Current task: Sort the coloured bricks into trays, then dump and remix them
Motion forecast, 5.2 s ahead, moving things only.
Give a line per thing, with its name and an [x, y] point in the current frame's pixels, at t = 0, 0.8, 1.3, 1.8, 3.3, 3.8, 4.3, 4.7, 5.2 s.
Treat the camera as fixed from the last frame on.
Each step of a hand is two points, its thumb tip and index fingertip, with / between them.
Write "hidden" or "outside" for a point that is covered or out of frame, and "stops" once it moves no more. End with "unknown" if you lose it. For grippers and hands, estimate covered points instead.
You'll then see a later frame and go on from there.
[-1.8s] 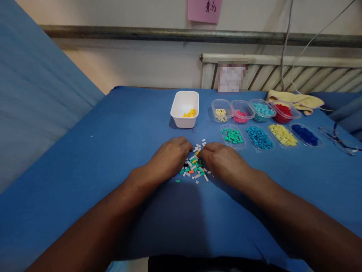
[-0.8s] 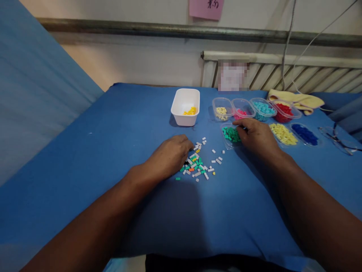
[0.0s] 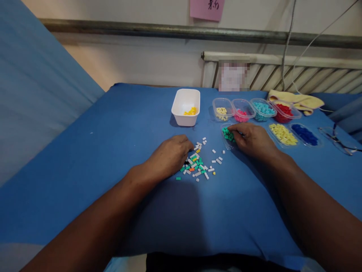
left hand: [188, 151]/[193, 153] [194, 149]/[199, 149] [208, 149]/[202, 145] [209, 152]/[203, 147] [189, 151]/[193, 152] [188, 148]/[191, 146] [190, 160]/[194, 159] [194, 162]/[194, 163] [187, 162]/[193, 163]
right hand: [234, 133]/[227, 129] [238, 128]/[229, 124] [206, 149]/[205, 147] [207, 151]/[203, 148] [206, 161]/[202, 162] [205, 166]/[203, 167] [207, 167]/[203, 166] [204, 168]/[203, 172] [206, 171]/[204, 176]

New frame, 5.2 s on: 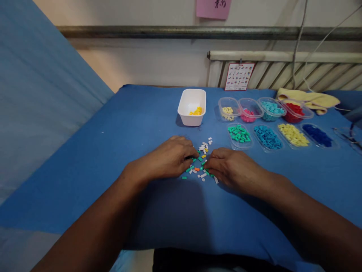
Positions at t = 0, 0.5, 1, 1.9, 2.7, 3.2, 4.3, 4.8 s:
left hand: [192, 161]/[198, 162] [193, 163]/[199, 166] [199, 161]/[200, 162] [201, 161]/[200, 161] [203, 152]/[202, 154] [213, 149]/[210, 148] [212, 158]/[214, 139] [204, 149]/[207, 150]
right hand: [211, 170]/[209, 175] [211, 171]/[212, 175] [247, 135]/[246, 135] [216, 156]/[213, 155] [209, 159]/[205, 158] [210, 153]/[208, 149] [215, 156]/[206, 160] [246, 144]/[239, 145]

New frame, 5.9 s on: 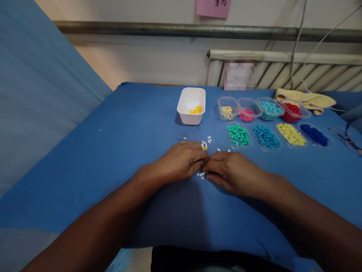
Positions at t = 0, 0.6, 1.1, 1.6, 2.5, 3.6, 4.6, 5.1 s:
small green brick: hidden hidden [202, 165] [201, 165] hidden [216, 146] hidden hidden
left hand: [201, 163]/[203, 166] [200, 171]/[205, 169] [197, 167]/[204, 168] [198, 168]/[202, 170] [199, 167]/[201, 169] [215, 149]/[209, 148] [210, 144]/[206, 145] [191, 156]/[192, 158]
right hand: [208, 176]/[205, 176] [218, 154]/[213, 154] [243, 137]/[241, 140] [246, 135]/[242, 138] [243, 136]/[236, 135] [220, 148]/[218, 146] [244, 134]/[239, 132] [237, 139]/[231, 137]

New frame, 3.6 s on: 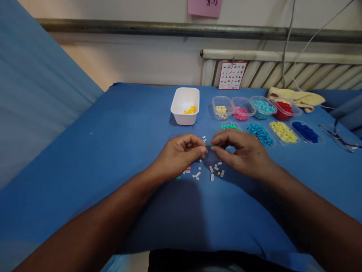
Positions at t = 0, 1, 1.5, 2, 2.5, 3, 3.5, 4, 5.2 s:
left hand: [210, 150]/[204, 149] [205, 145]/[201, 146] [186, 157]/[187, 160] [174, 165]/[177, 167] [186, 160]/[190, 158] [188, 160]/[191, 159] [184, 162]/[189, 164] [185, 165]/[190, 165] [206, 157]/[202, 153]
right hand: [215, 148]/[213, 146] [239, 134]/[234, 132] [232, 138]/[226, 137] [215, 156]/[209, 155] [206, 171]/[202, 171] [204, 168]/[202, 168] [204, 168]/[202, 167] [204, 168]/[202, 168] [205, 162]/[204, 160]

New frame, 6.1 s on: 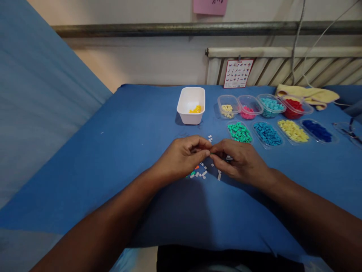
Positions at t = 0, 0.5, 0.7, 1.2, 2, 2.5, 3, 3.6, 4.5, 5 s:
left hand: [211, 154]/[213, 152] [211, 151]/[210, 146] [212, 151]/[210, 147] [214, 152]/[216, 143] [208, 147]/[212, 148] [186, 169]/[193, 170] [189, 175]/[192, 175] [198, 164]/[200, 167] [197, 167]/[199, 169] [213, 154]/[210, 150]
right hand: [212, 157]/[210, 156] [212, 155]/[212, 154] [212, 156]/[212, 155] [215, 150]/[213, 150] [245, 127]/[241, 123] [242, 130]/[238, 128] [209, 170]/[204, 169] [208, 172]/[211, 173] [207, 171]/[207, 171] [211, 158]/[210, 156]

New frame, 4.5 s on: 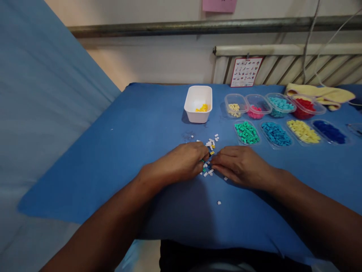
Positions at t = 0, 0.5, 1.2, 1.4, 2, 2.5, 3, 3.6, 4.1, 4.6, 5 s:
small green brick: [204, 170] [204, 170] [204, 170] [204, 170] hidden hidden [217, 149] [235, 130] hidden hidden hidden
left hand: [203, 164]/[205, 166] [220, 151]/[217, 148] [220, 150]/[211, 145] [221, 150]/[214, 148] [205, 167]/[201, 167] [206, 172]/[205, 174] [220, 150]/[215, 150] [215, 143]/[212, 141] [220, 169]/[229, 159] [207, 151]/[208, 150] [208, 153]/[209, 154]
right hand: [214, 168]/[213, 168] [218, 155]/[217, 153] [223, 150]/[216, 148] [223, 151]/[218, 150] [256, 124]/[250, 122] [254, 127]/[247, 122] [237, 136]/[231, 133] [238, 135]/[232, 134] [248, 129]/[246, 130] [235, 144]/[230, 144] [232, 152]/[229, 153]

